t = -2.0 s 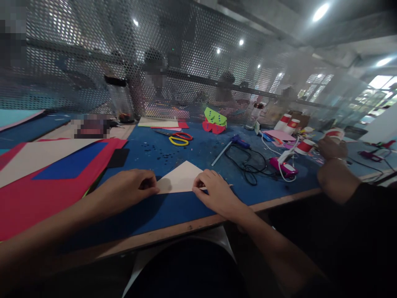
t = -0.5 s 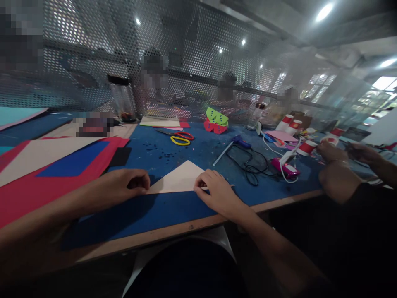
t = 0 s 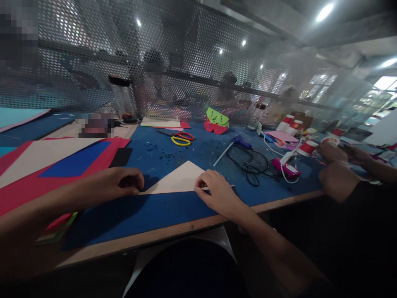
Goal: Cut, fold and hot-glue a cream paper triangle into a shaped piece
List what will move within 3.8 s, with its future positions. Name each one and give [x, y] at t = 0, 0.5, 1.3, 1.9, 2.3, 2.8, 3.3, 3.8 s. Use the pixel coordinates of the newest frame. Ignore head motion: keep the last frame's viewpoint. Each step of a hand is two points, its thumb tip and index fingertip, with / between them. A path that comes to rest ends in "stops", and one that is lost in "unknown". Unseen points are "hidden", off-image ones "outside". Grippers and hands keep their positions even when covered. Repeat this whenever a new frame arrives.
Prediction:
left hand: [138, 188]/[139, 189] [161, 189]/[160, 189] [164, 186]/[160, 190] [165, 190]/[165, 193] [162, 190]/[164, 195] [162, 189]/[164, 194] [164, 190]/[164, 194] [163, 189]/[159, 192]
right hand: [198, 187]/[198, 189] [196, 188]/[197, 190] [194, 189]/[196, 189] [193, 190]/[194, 191] [194, 192]/[196, 192] [200, 192]/[202, 192] [211, 189]/[213, 190] [217, 186]/[219, 189]

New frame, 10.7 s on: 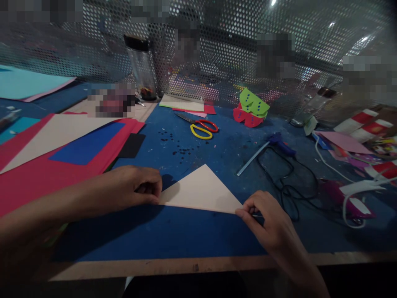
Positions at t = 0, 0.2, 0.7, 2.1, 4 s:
left hand: [158, 198]/[154, 199] [157, 196]/[156, 199] [157, 196]/[158, 204] [175, 202]/[186, 212] unknown
right hand: [241, 207]/[245, 215] [241, 207]/[245, 215] [239, 207]/[245, 215] [236, 206]/[244, 214] [207, 204]/[206, 208]

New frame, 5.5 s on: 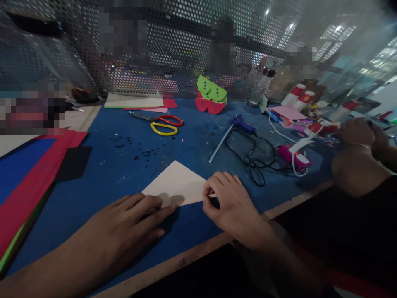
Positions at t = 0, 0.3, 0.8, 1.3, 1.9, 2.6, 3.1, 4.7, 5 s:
left hand: [162, 227]/[178, 209] [162, 224]/[180, 207] [162, 226]/[179, 209] [161, 224]/[179, 208] [160, 228]/[178, 208] [163, 218]/[181, 207] [174, 200]/[171, 205] [152, 203]/[157, 207] [143, 206]/[148, 208]
right hand: [212, 195]/[208, 197] [215, 193]/[211, 195] [221, 193]/[217, 195] [229, 191]/[225, 194] [237, 189]/[234, 192] [209, 197]/[209, 200] stops

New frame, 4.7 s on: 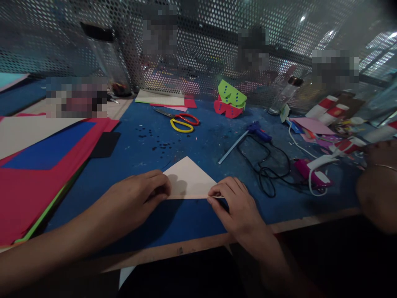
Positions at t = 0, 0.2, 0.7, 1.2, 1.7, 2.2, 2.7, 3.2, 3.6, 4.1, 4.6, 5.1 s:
cream paper triangle: [187, 182] [186, 182] [185, 182] [183, 182] [183, 182] [181, 183] [176, 186] [181, 176] [177, 162] [178, 163] [175, 161] [176, 159]
left hand: [161, 191]/[165, 196] [153, 191]/[157, 195] unknown
right hand: [212, 197]/[211, 199] [212, 197]/[211, 198] [213, 197]/[211, 198] [213, 199]/[209, 198] [200, 191]/[200, 175] [198, 188]/[197, 171] [200, 182]/[193, 174] [201, 169]/[192, 162] [200, 149]/[194, 146] [227, 154]/[220, 155] [193, 171]/[196, 170] [194, 168]/[196, 171]

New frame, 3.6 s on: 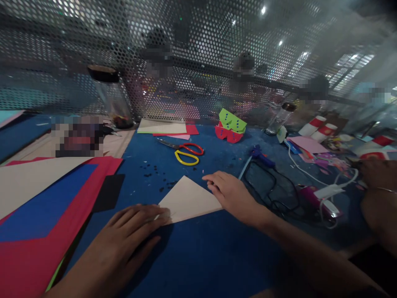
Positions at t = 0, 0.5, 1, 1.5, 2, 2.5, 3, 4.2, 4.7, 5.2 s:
left hand: [158, 238]/[172, 220] [156, 235]/[167, 218] [160, 229]/[166, 221] [159, 223]/[166, 206] [158, 225]/[165, 217] [157, 224]/[162, 222] [158, 222]/[158, 224] [157, 226]/[160, 226] [158, 226]/[162, 224] [156, 225]/[159, 225]
right hand: [210, 185]/[203, 181] [235, 186]/[229, 188] [206, 212]/[208, 211] [205, 208]/[207, 210] [204, 210]/[207, 213] [203, 213]/[204, 213] [202, 212]/[205, 212] [205, 217]/[203, 217] [206, 210]/[202, 214] [199, 222]/[199, 218]

